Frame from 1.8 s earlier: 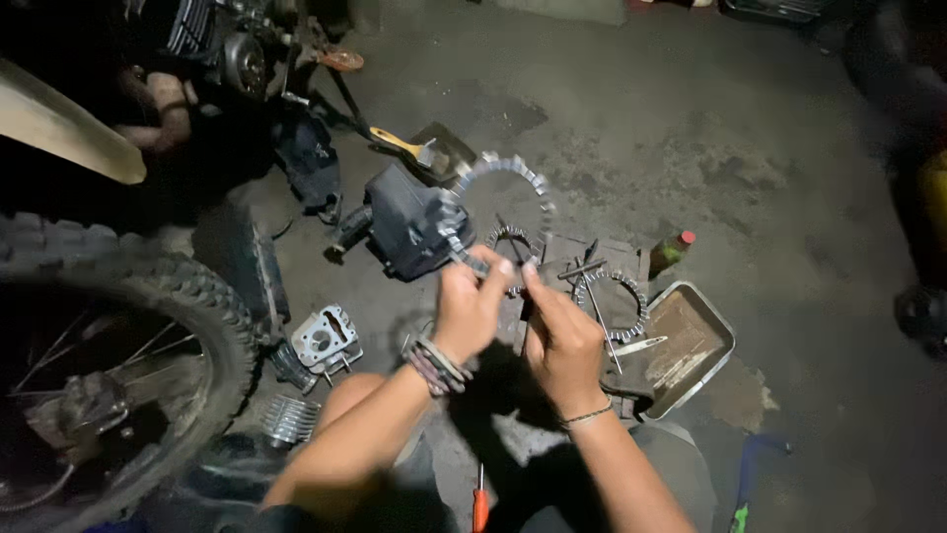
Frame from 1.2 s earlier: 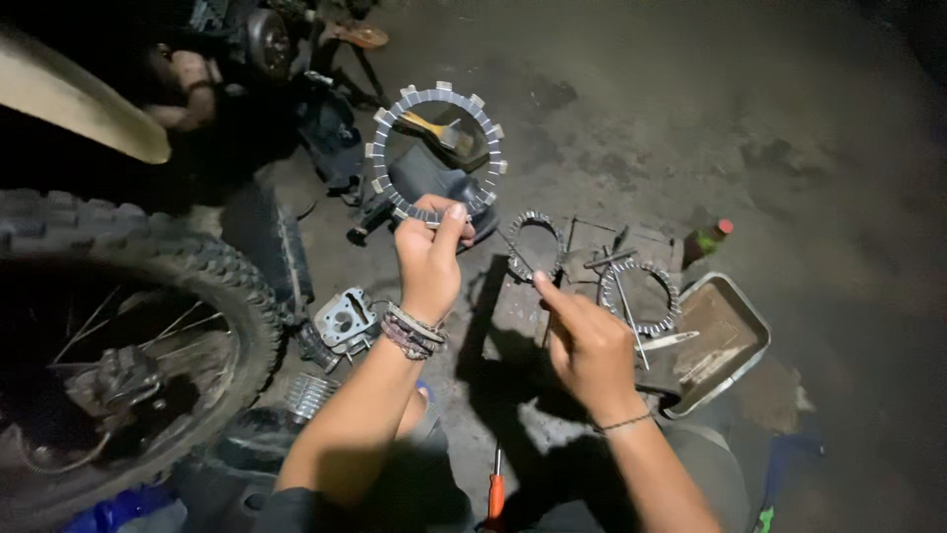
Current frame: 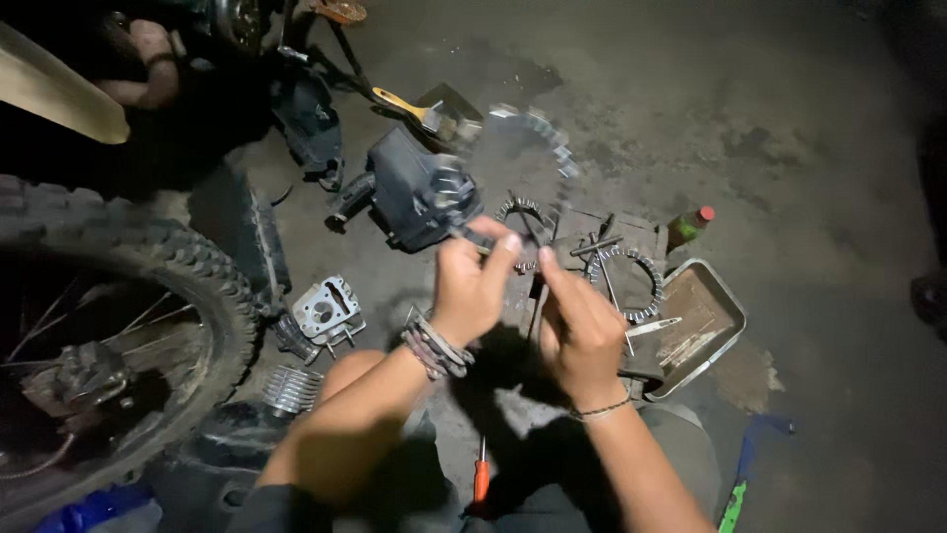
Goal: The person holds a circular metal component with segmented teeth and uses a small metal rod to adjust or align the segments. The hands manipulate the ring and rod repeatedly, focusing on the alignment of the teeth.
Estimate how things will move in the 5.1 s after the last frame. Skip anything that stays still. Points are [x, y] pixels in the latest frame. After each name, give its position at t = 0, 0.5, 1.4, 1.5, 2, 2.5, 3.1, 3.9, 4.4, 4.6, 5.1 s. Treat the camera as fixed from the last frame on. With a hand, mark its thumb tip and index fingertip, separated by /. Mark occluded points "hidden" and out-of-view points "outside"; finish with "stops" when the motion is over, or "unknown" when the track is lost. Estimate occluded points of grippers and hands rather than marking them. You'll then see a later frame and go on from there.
toothed clutch friction plate: [505, 181] [519, 192] [415, 133] [427, 136] [460, 147] [511, 184] [477, 162] [465, 147] [497, 167] [486, 165] [429, 140]
left hand: [510, 238]/[514, 244] [524, 244]/[529, 258] [439, 190]/[447, 208] [448, 195]/[456, 211] [476, 209]/[484, 219] [517, 248]/[523, 261] [495, 219]/[498, 232] [480, 209]/[486, 216] [504, 230]/[510, 239] [501, 225]/[507, 239] [450, 194]/[457, 203]

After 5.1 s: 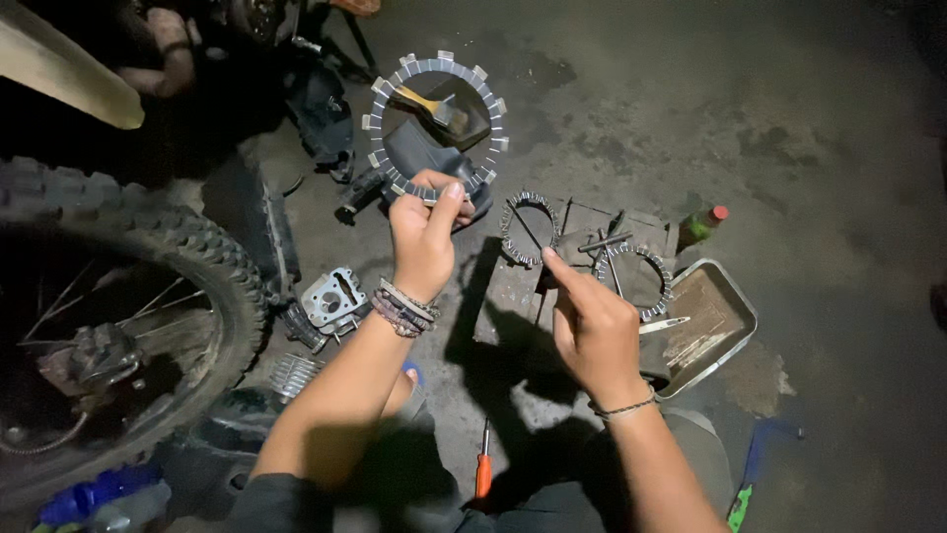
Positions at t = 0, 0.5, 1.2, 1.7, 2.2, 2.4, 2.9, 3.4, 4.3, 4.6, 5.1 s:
toothed clutch friction plate: [435, 127] [479, 140] [548, 193] [559, 192] [568, 211] [563, 206] [515, 160] [507, 159] [462, 133] [481, 141] [456, 128]
thin dark metal blade: [552, 261] [568, 270] [609, 268] [572, 252] [598, 244] [565, 257] [577, 250] [560, 252] [556, 255] [555, 258] [550, 265]
left hand: [455, 183]/[461, 193] [491, 200]/[497, 206] [518, 213]/[517, 220] [526, 217]/[524, 222] [534, 223]/[534, 222] [530, 221]/[530, 224] [522, 216]/[530, 217] [516, 212]/[523, 211] [479, 187]/[485, 189] [492, 197]/[498, 197] [472, 182]/[479, 184]
right hand: [570, 296]/[541, 256] [570, 293]/[561, 258] [599, 289]/[608, 256] [583, 282]/[566, 240] [594, 277]/[582, 231] [571, 285]/[554, 236] [581, 279]/[575, 234] [567, 284]/[553, 237] [569, 288]/[545, 247] [568, 286]/[543, 247] [564, 301]/[537, 258]

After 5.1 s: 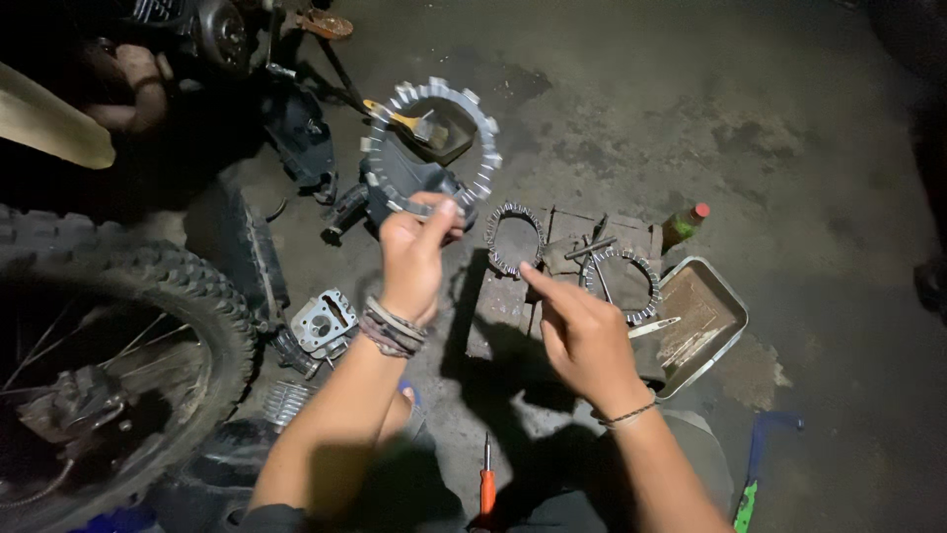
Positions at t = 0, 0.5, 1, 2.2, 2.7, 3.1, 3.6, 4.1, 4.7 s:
toothed clutch friction plate: [432, 148] [453, 155] [445, 154] [486, 177] [437, 148] [465, 161] [481, 171] [514, 188] [537, 207]
thin dark metal blade: [536, 278] [544, 270] [542, 272] [552, 272] [560, 273] [568, 269] [576, 268] [589, 263] [606, 279]
left hand: [451, 200]/[459, 202] [467, 211]/[473, 212] [460, 210]/[468, 212] [486, 232]/[489, 237] [448, 206]/[454, 210] [469, 216]/[475, 219] [482, 225]/[487, 229] [505, 243]/[512, 242] [520, 259]/[528, 260]
right hand: [553, 313]/[521, 272] [560, 301]/[531, 258] [563, 308]/[533, 264] [570, 300]/[538, 258] [578, 304]/[550, 258] [578, 293]/[562, 258] [573, 293]/[568, 252] [587, 277]/[596, 239] [596, 271]/[634, 227]

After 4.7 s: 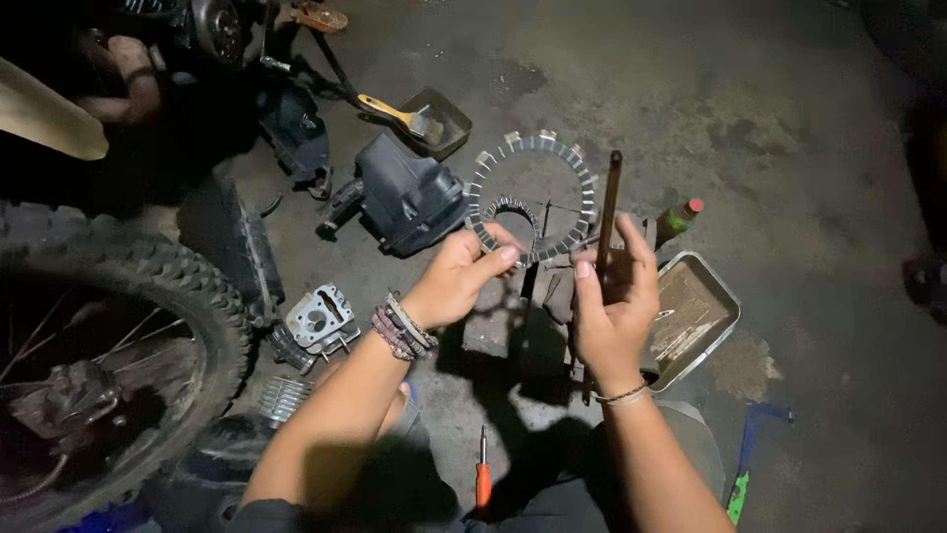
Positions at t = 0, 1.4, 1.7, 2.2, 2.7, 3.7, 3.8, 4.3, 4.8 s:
toothed clutch friction plate: [533, 198] [564, 199] [563, 199] [562, 199] [559, 198] [527, 214] [524, 212] [522, 213] [498, 197]
thin dark metal blade: [601, 269] [604, 289] [605, 288] [602, 287] [599, 287] [574, 298] [572, 297] [571, 297] [557, 292]
left hand: [515, 251]/[523, 251] [515, 247]/[516, 248] [516, 247]/[515, 249] [514, 245]/[513, 251] [513, 242]/[511, 248] [539, 262]/[535, 254] [535, 264]/[530, 259] [535, 267]/[531, 259] [519, 246]/[518, 239]
right hand: [590, 262]/[628, 218] [595, 254]/[593, 260] [595, 256]/[593, 260] [593, 258]/[590, 264] [588, 257]/[587, 262] [563, 268]/[559, 272] [559, 268]/[557, 270] [557, 268]/[553, 271] [563, 273]/[539, 254]

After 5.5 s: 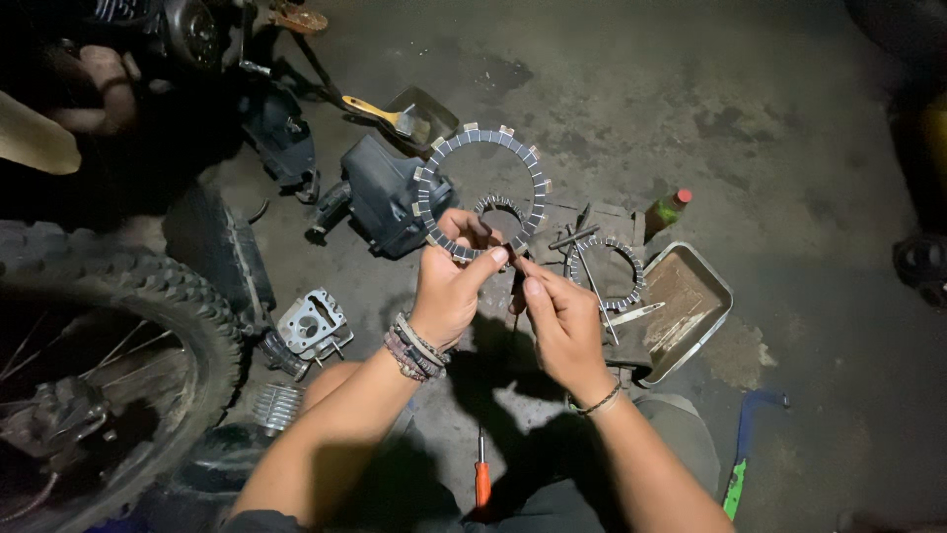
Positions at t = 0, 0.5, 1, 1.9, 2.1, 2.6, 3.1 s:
toothed clutch friction plate: [481, 194] [480, 195] [469, 189] [426, 163] [439, 170] [462, 186] [469, 191]
left hand: [505, 248]/[485, 231] [499, 251]/[475, 234] [494, 245]/[469, 227] [449, 211]/[439, 199] [463, 217]/[452, 205] [489, 238]/[472, 223] [493, 245]/[476, 230]
right hand: [533, 280]/[513, 257] [530, 287]/[503, 273] [526, 286]/[502, 273] [549, 285]/[540, 238] [536, 290]/[535, 250] [526, 294]/[511, 264] [525, 293]/[505, 262]

